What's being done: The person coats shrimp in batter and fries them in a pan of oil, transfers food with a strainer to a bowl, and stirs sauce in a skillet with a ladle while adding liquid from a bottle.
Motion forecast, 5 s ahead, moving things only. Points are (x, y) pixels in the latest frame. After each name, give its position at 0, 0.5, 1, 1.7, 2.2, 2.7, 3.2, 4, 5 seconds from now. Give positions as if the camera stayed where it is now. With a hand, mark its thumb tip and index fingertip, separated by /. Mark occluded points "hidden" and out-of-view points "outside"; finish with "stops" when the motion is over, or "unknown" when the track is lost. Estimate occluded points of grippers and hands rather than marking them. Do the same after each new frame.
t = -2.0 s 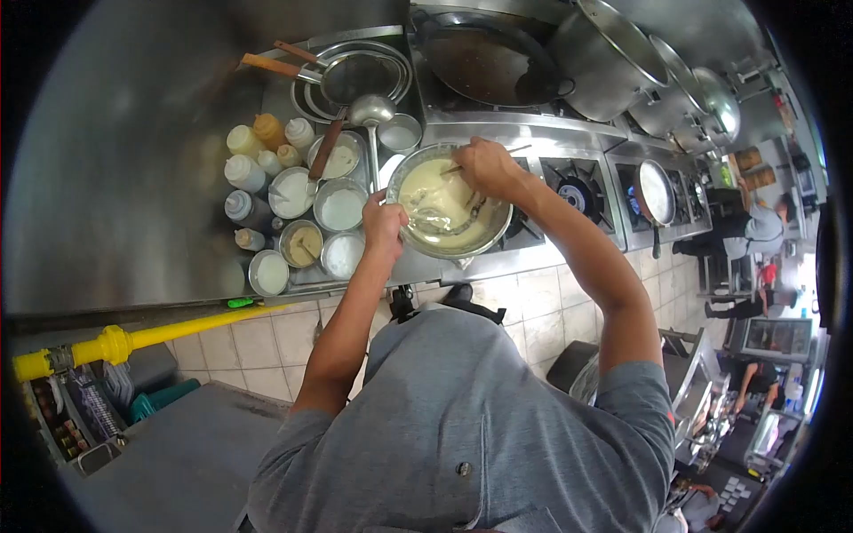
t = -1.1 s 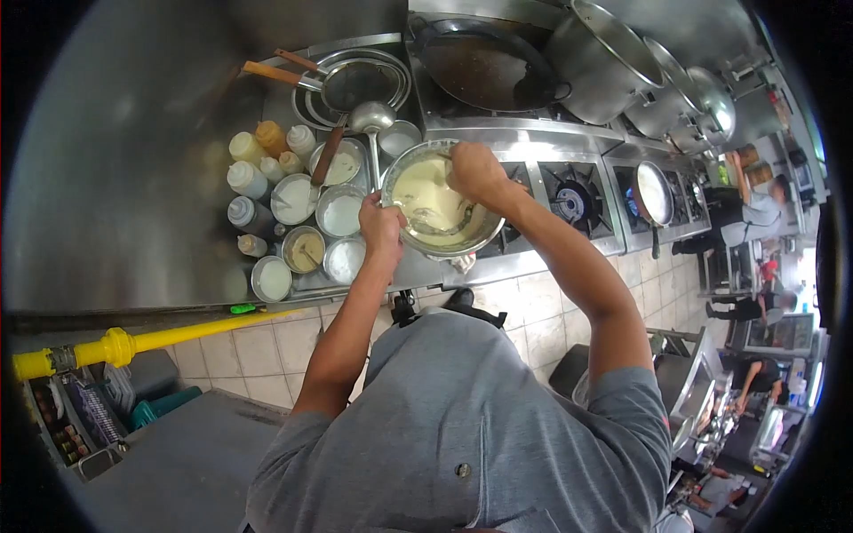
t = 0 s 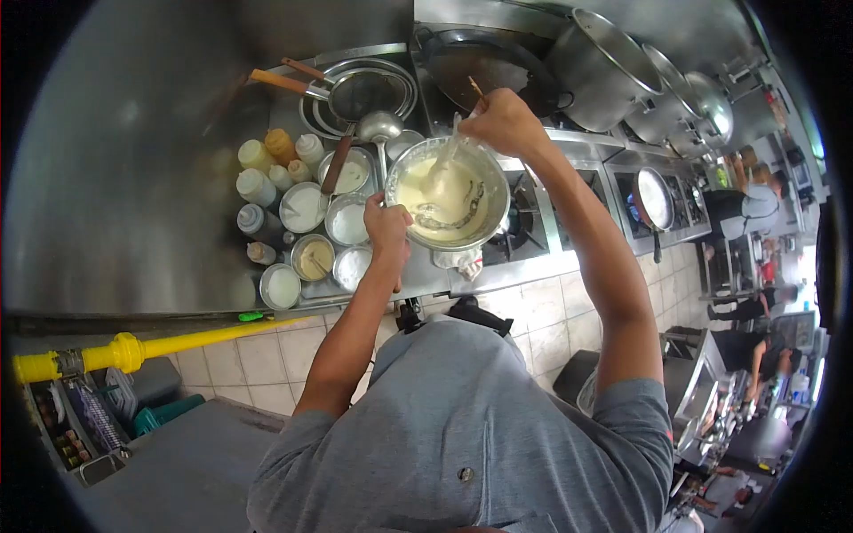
steel bowl of batter: (448, 193) (456, 168) (490, 84) (461, 87) (418, 107) (434, 116) (442, 131) (459, 217) (471, 219)
wooden chopstick: (482, 97) (478, 124) (539, 15) outside (509, 43) (533, 62) (556, 83) (501, 194) (615, 241)
battered shrimp: (443, 160) (463, 166) (485, 48) (492, 20) (467, 74) (490, 94) (504, 98) stops
battered shrimp: (457, 223) (468, 198) (503, 109) (477, 106) (437, 128) (453, 140) (459, 156) (471, 245) (484, 247)
left hand: (405, 212)/(391, 191) (419, 186)/(401, 170) (454, 97)/(436, 86) (430, 101)/(413, 92) (389, 131)/(370, 119) (404, 142)/(383, 125) (412, 158)/(393, 138) (420, 229)/(405, 208) (426, 234)/(416, 209)
right hand: (462, 130)/(483, 129) (471, 139)/(482, 130) (501, 9)/(513, 14) outside (487, 45)/(498, 46) (532, 86)/(538, 87) (556, 86)/(558, 88) (516, 163)/(513, 170) (610, 237)/(605, 237)

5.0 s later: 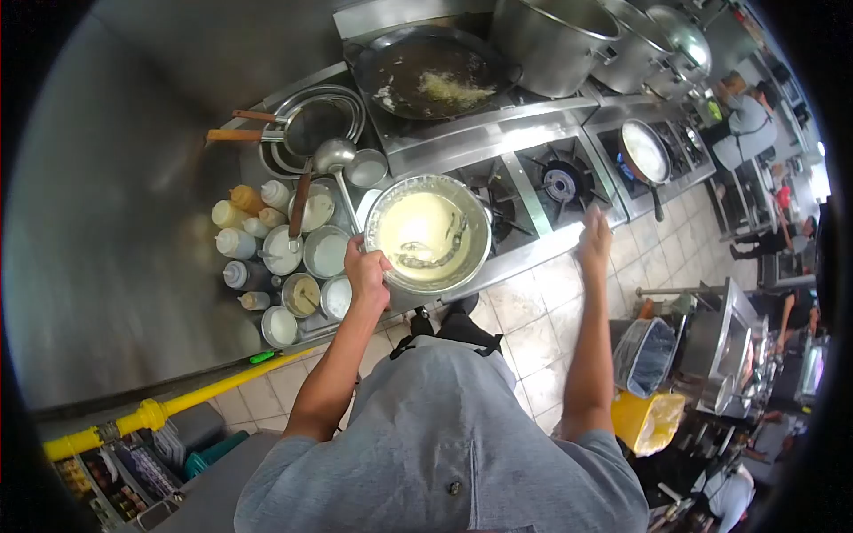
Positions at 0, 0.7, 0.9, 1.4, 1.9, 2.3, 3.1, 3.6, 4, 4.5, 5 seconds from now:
steel bowl of batter: (426, 233) (414, 246) (409, 255) (392, 267) (393, 269) (376, 266) (380, 266) (385, 239) (387, 241) (378, 259) (383, 263)
wooden chopstick: (594, 217) (531, 281) (521, 291) (525, 286) (529, 281) (514, 280) (542, 318) (586, 105) (479, 71) (432, 50) (420, 53)
battered shrimp: (453, 89) (453, 89) (453, 89) (453, 89) (453, 89) (453, 89) (453, 89) (453, 89) (453, 89) (430, 92) (428, 93)
battered shrimp: (445, 259) (418, 276) (416, 287) (401, 298) (404, 298) (382, 299) (395, 292) (407, 264) (415, 259) (405, 273) (413, 276)
left hand: (382, 260)/(371, 236) (380, 269)/(376, 231) (389, 275)/(387, 239) (376, 288)/(364, 254) (376, 291)/(364, 256) (358, 293)/(351, 261) (348, 295)/(341, 261) (357, 278)/(344, 247) (371, 281)/(342, 255) (370, 304)/(340, 282) (377, 305)/(346, 284)
right hand: (587, 215)/(583, 214) (537, 348)/(532, 347) (526, 283)/(517, 284) (530, 268)/(519, 274) (530, 279)/(523, 288) (519, 274)/(515, 274) (540, 318)/(541, 315) (575, 95)/(569, 104) (474, 70)/(478, 76) (426, 46)/(429, 49) (417, 55)/(422, 58)

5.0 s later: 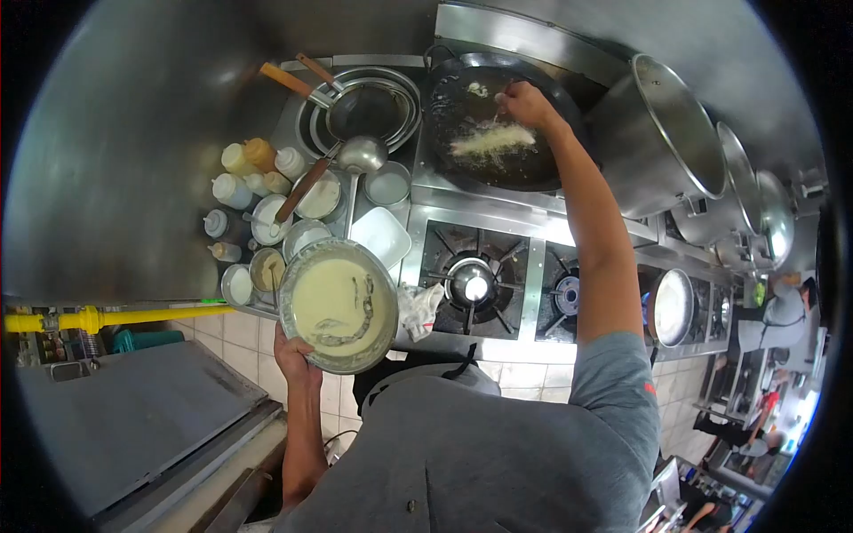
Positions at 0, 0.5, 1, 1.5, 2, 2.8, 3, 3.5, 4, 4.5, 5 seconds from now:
steel bowl of batter: (337, 305) (339, 304) (343, 300) (344, 307) (340, 309) (342, 306) (344, 305) (372, 265) (380, 258) (384, 269) (381, 266)
wooden chopstick: (504, 97) (507, 106) (510, 119) (504, 119) (503, 122) (504, 125) (512, 113) (451, 135) (425, 226) (424, 231) (396, 228)
battered shrimp: (493, 140) (490, 149) (483, 155) (475, 154) stops
battered shrimp: hidden hidden hidden hidden hidden hidden hidden hidden (370, 272) (377, 288) (377, 275)
battered shrimp: (359, 333) (361, 333) (364, 331) (365, 336) (363, 339) (365, 338) (366, 337) (395, 291) (394, 288) (397, 297) (397, 289)
left hand: (308, 345)/(295, 305) (307, 344)/(293, 303) (309, 340)/(294, 298) (309, 346)/(294, 302) (308, 348)/(294, 307) (309, 346)/(295, 303) (310, 345)/(295, 301) (326, 303)/(312, 269) (342, 291)/(329, 261) (344, 302)/(331, 272) (338, 294)/(326, 268)
right hand: (498, 97)/(503, 103) (504, 92)/(505, 104) (507, 104)/(506, 119) (503, 110)/(500, 123) (502, 113)/(500, 127) (501, 114)/(500, 128) (509, 103)/(509, 112) (451, 140)/(441, 131) (408, 261)/(410, 256) (418, 284)/(415, 268) (382, 253)/(375, 239)

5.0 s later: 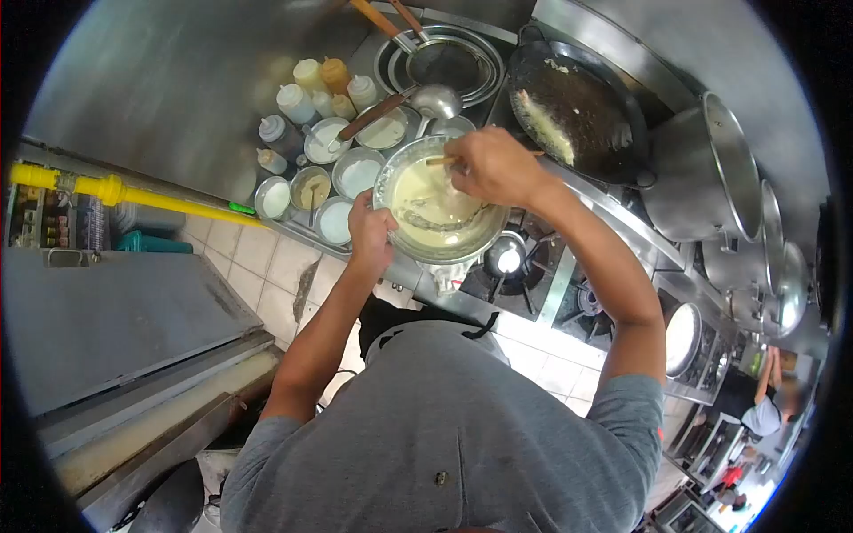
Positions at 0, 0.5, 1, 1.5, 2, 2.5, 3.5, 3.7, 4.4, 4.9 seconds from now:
steel bowl of batter: (441, 201) (438, 196) (455, 194) (502, 174) (553, 126) (491, 125) (467, 148) (468, 151) (429, 179) (417, 194)
wooden chopstick: (480, 159) (479, 152) (500, 156) (569, 109) (644, 39) (599, 43) (627, 117) (626, 128) (633, 96) (606, 121)
battered shrimp: (448, 199) (455, 191) (502, 194) (591, 151) hidden (589, 18) (600, 108) (602, 118) (655, 134) (655, 134)
battered shrimp: (450, 228) (448, 227) (455, 225) (502, 210) (554, 161) (492, 157) (472, 186) (472, 189) (438, 216) (429, 228)
left hand: (392, 216)/(383, 190) (390, 215)/(384, 186) (405, 211)/(400, 178) (446, 186)/(437, 153) (504, 129)/(491, 102) (442, 135)/(430, 111) (412, 166)/(402, 136) (413, 169)/(402, 138) (377, 206)/(370, 168) (368, 225)/(357, 185)
right hand: (461, 177)/(456, 164) (469, 170)/(467, 162) (495, 167)/(496, 163) (553, 123)/(555, 116) (615, 32)/(625, 38) (571, 29)/(587, 32) (618, 129)/(625, 128) (623, 134)/(628, 134) (629, 83)/(625, 94) (605, 110)/(607, 117)

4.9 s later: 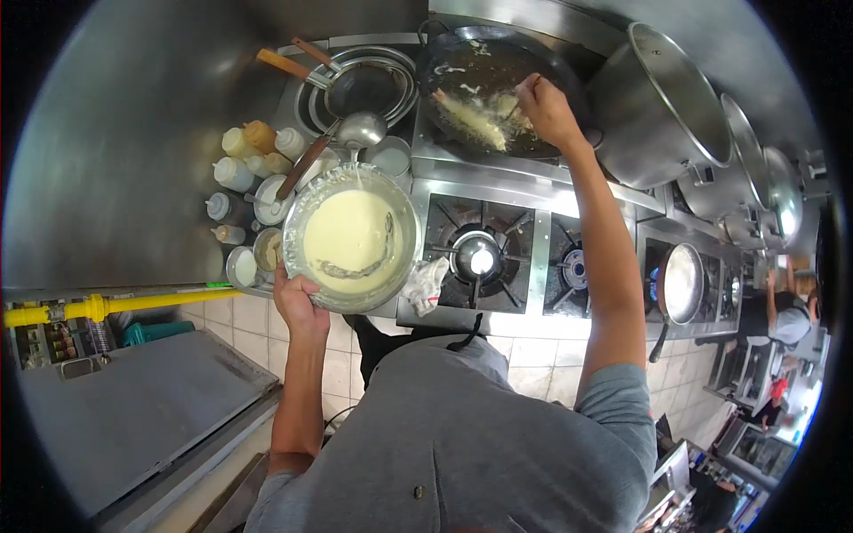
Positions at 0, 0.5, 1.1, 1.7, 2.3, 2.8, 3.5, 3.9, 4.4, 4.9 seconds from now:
steel bowl of batter: (350, 239) (352, 239) (354, 235) (365, 234) (368, 237) (374, 240) (372, 240) (372, 240) (370, 241) (365, 240)
wooden chopstick: (524, 96) (486, 89) (584, 77) (596, 114) (585, 126) (580, 131) (586, 128) (583, 135) (578, 135) (571, 107)
battered shrimp: (471, 120) (456, 105) (460, 69) stops
battered shrimp: (508, 108) (508, 108) (508, 108) (508, 108) (543, 124) (541, 131) (536, 132) (538, 132) (534, 127) (525, 117)
battered shrimp: (372, 268) (373, 268) (375, 268) (386, 269) (387, 271) (393, 271) (390, 272) stops
left hand: (312, 284)/(295, 247) (313, 285)/(296, 249) (316, 281)/(298, 242) (323, 278)/(308, 241) (325, 281)/(312, 243) (328, 281)/(317, 245) (328, 281)/(317, 245) (328, 282)/(316, 245) (328, 283)/(314, 246) (323, 283)/(308, 247)
right hand: (519, 86)/(525, 91) (485, 83)/(488, 91) (576, 65)/(576, 71) (602, 105)/(599, 112) (592, 119)/(591, 123) (587, 123)/(586, 127) (595, 127)/(593, 125) (591, 127)/(589, 129) (579, 132)/(578, 132) (578, 102)/(575, 100)

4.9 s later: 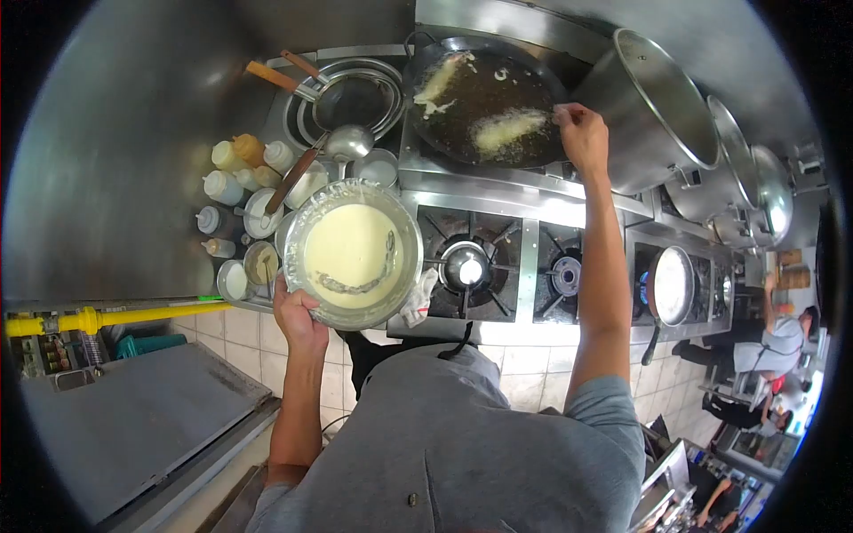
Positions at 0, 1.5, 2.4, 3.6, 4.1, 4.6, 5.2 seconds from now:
steel bowl of batter: (353, 253) (338, 266) (336, 266) (339, 262) (355, 252) (355, 255) (357, 245)
wooden chopstick: (556, 116) (536, 138) (538, 114) (542, 81) (418, 191) (417, 212) (391, 208)
battered shrimp: (509, 129) (508, 131) (505, 100) (506, 88) stops
battered shrimp: (373, 282) (360, 294) (358, 294) (362, 289) (370, 282) (366, 285) (333, 266)
left hand: (313, 297)/(297, 261) (303, 312)/(286, 275) (303, 312)/(287, 274) (303, 306)/(285, 270) (318, 293)/(303, 261) (320, 296)/(306, 265) (317, 286)/(302, 256)
right hand: (563, 111)/(560, 109) (542, 142)/(538, 137) (540, 115)/(538, 110) (541, 78)/(547, 80) (391, 234)/(384, 227) (408, 269)/(401, 258) (361, 234)/(357, 227)

